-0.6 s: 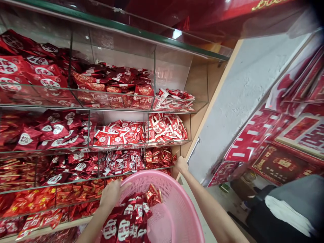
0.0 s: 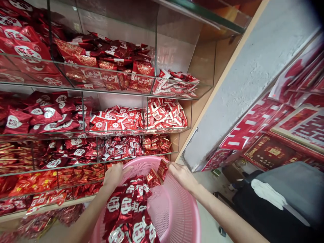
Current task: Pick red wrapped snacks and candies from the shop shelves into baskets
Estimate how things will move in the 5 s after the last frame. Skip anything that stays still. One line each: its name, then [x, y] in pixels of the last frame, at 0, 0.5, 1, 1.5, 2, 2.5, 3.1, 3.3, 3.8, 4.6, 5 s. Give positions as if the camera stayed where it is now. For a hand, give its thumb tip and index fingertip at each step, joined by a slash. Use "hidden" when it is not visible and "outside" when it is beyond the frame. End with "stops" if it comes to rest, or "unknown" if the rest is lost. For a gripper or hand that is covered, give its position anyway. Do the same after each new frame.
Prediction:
pink plastic basket: [147, 208] [146, 212] [145, 209] [148, 202] [145, 205] [142, 203] [145, 199] [143, 200] stops
small red and gold candy packet: [163, 169] [159, 174] [147, 175] [146, 173] [146, 175] hidden hidden hidden hidden hidden hidden
small red and gold candy packet: hidden hidden hidden hidden hidden hidden [159, 144] [162, 147] [151, 168] [152, 177] [149, 176]
left hand: [132, 165]/[122, 171] [130, 166]/[122, 172] [131, 166]/[121, 171] [129, 165]/[121, 172] [126, 167]/[119, 174] [135, 160]/[126, 166] [133, 160]/[124, 167] stops
right hand: [171, 169]/[168, 170] [168, 173]/[166, 173] [155, 172]/[151, 171] [157, 168]/[155, 167] [159, 162]/[163, 165] [153, 162]/[157, 165] [159, 146]/[160, 146] [164, 143]/[163, 146] [158, 168]/[154, 170] [161, 178]/[160, 181] [153, 185]/[151, 189]

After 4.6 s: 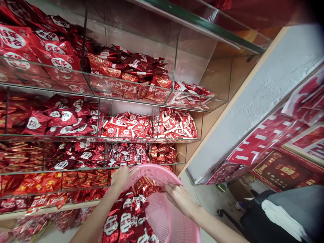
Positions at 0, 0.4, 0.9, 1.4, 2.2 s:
small red and gold candy packet: [159, 189] [155, 188] [157, 198] [153, 195] [153, 198]
right hand: [169, 191]/[167, 194] [158, 198]/[156, 202] [164, 204]/[158, 192] [160, 203]/[156, 188] [163, 147]/[167, 150]

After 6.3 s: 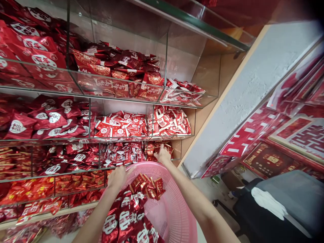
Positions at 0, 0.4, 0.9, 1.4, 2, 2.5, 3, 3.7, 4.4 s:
small red and gold candy packet: hidden [163, 148] [161, 153] [155, 171] [147, 190] stops
right hand: [155, 154]/[161, 147] [161, 152]/[165, 147] [155, 154]/[162, 154] [156, 176]/[153, 163] [153, 193]/[147, 187] [155, 166]/[153, 162] unknown

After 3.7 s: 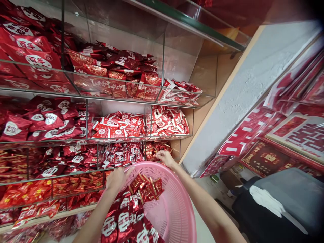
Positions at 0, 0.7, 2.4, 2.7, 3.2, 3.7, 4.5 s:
small red and gold candy packet: hidden hidden [156, 166] [154, 179] [152, 181] hidden hidden
small red and gold candy packet: hidden hidden hidden hidden hidden [150, 151] [149, 175]
right hand: [155, 155]/[156, 157] [161, 156]/[160, 156] [157, 165]/[156, 164] [156, 181]/[155, 175] unknown

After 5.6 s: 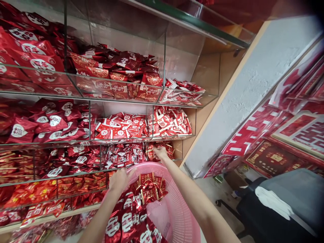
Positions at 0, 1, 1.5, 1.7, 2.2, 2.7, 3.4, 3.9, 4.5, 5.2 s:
pink plastic basket: [150, 213] [149, 220] [148, 221] [148, 221] [148, 219] [148, 219] [150, 211] [150, 213] [149, 216] [151, 216]
small red and gold candy packet: [156, 151] [146, 175] [142, 178] [142, 177] [148, 185] [148, 190] [148, 190] hidden hidden hidden
small red and gold candy packet: hidden hidden hidden hidden hidden hidden [151, 154] [156, 152] [160, 175] [143, 177]
left hand: [136, 168]/[127, 175] [132, 171]/[130, 170] [135, 176]/[135, 180] [135, 175]/[132, 180] [136, 174]/[133, 179] [136, 174]/[133, 179] [134, 173]/[132, 178] [134, 172]/[134, 175] [134, 171]/[132, 178] [134, 170]/[135, 171]
right hand: [151, 148]/[155, 150] [153, 170]/[156, 170] [149, 171]/[150, 172] [149, 172]/[150, 172] [152, 178]/[154, 177] [150, 187]/[154, 184] [153, 152]/[154, 152] [159, 147]/[161, 149] [155, 168]/[156, 168] [140, 174]/[138, 175]

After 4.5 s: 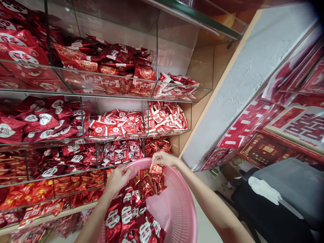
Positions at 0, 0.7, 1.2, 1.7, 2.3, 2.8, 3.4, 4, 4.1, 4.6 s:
small red and gold candy packet: [156, 170] [140, 173] [139, 176] hidden hidden hidden hidden hidden hidden hidden
left hand: [131, 168]/[129, 174] [131, 167]/[132, 167] stops
right hand: [151, 164]/[153, 164] [137, 170]/[136, 171] [143, 168]/[142, 166] [145, 156]/[144, 156] [126, 158]/[132, 157] [124, 157]/[128, 158] [134, 156]/[131, 156] [125, 161]/[120, 148] [125, 160]/[121, 149] [129, 144]/[130, 147]

